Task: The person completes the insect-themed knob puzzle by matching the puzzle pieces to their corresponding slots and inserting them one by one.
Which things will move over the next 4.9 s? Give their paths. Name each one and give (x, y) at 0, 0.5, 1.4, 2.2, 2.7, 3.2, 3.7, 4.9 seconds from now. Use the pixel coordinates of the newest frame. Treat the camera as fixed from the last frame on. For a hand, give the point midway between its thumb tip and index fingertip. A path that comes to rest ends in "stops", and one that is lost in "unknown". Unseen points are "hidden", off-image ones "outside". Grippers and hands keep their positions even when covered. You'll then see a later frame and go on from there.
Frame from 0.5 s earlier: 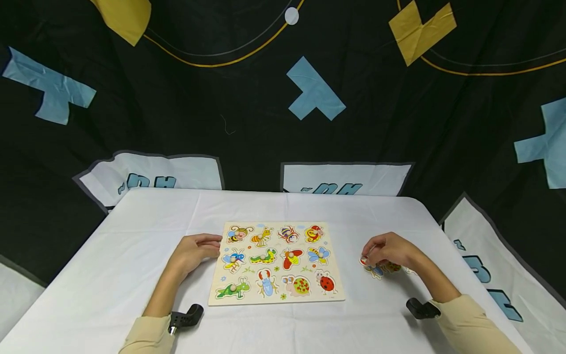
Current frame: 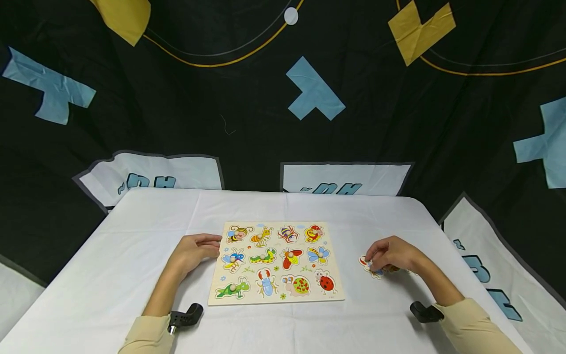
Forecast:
blue stag beetle puzzle piece with red pincers: (371, 265) (371, 265) (371, 266) (367, 262) (356, 260) (346, 258) (330, 256) (292, 263)
right hand: (361, 263) (363, 265) (363, 266) (359, 262) (348, 259) (337, 256) (323, 256) (284, 262)

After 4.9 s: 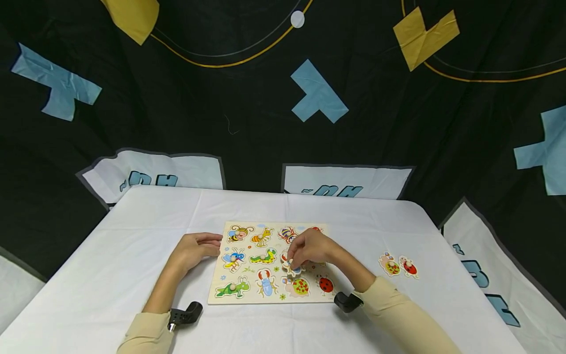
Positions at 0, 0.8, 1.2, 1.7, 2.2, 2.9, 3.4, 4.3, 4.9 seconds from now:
blue stag beetle puzzle piece with red pincers: (293, 264) (271, 277) (267, 281) stops
right hand: (284, 263) (266, 275) (262, 279) (260, 280) (259, 280) (258, 282) (258, 282) (259, 283) (266, 276)

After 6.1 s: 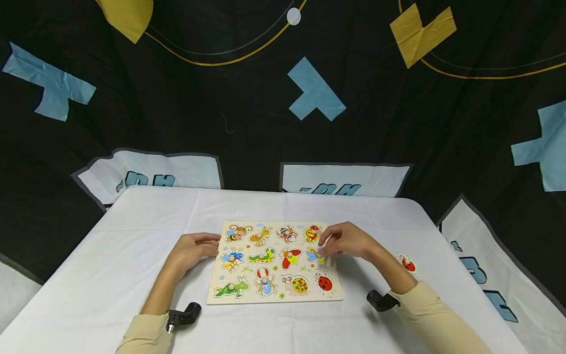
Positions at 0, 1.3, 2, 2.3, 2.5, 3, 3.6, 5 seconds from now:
pink snail puzzle piece with spotted yellow shell: (389, 262) (389, 262) (389, 262) (389, 262) (389, 262) (389, 262) (389, 262) (376, 257)
right hand: (314, 249) (368, 245) (379, 254) (380, 256) (380, 257) (380, 260) (380, 261) (369, 254)

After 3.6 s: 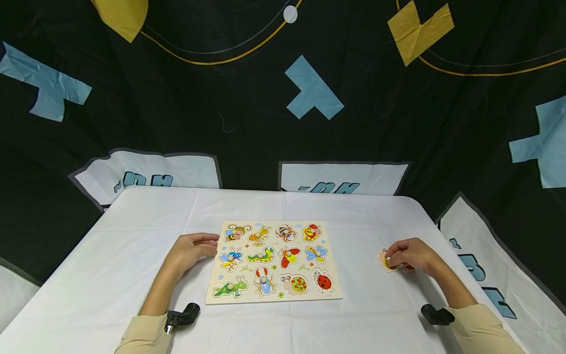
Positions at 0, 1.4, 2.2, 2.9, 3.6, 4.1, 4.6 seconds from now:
pink snail puzzle piece with spotted yellow shell: (387, 261) (375, 255) (361, 252) (349, 251) (331, 255) (316, 260) (307, 266)
right hand: (379, 259) (368, 253) (354, 250) (342, 249) (325, 253) (311, 258) (301, 264)

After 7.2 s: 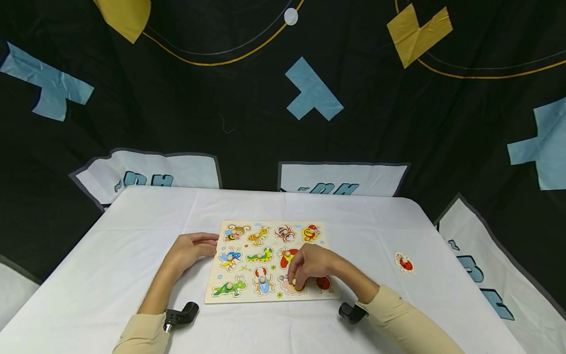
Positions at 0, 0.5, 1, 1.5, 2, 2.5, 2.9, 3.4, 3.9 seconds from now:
right hand: (287, 284) (288, 284) (288, 283) (288, 283) (290, 279) (298, 272) (305, 265) (319, 257) (334, 247)

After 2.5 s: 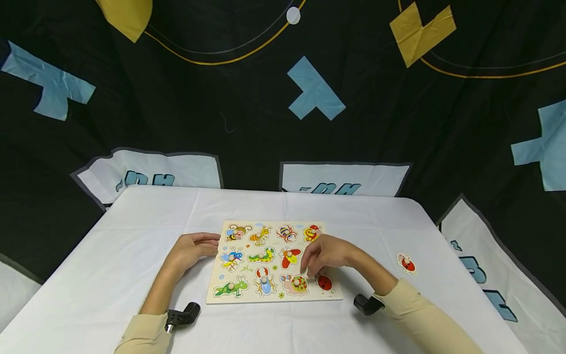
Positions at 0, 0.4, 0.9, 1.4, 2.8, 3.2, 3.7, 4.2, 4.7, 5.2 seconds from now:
right hand: (299, 272) (307, 265) (321, 257) (336, 247) (386, 246) (395, 251) (397, 258) stops

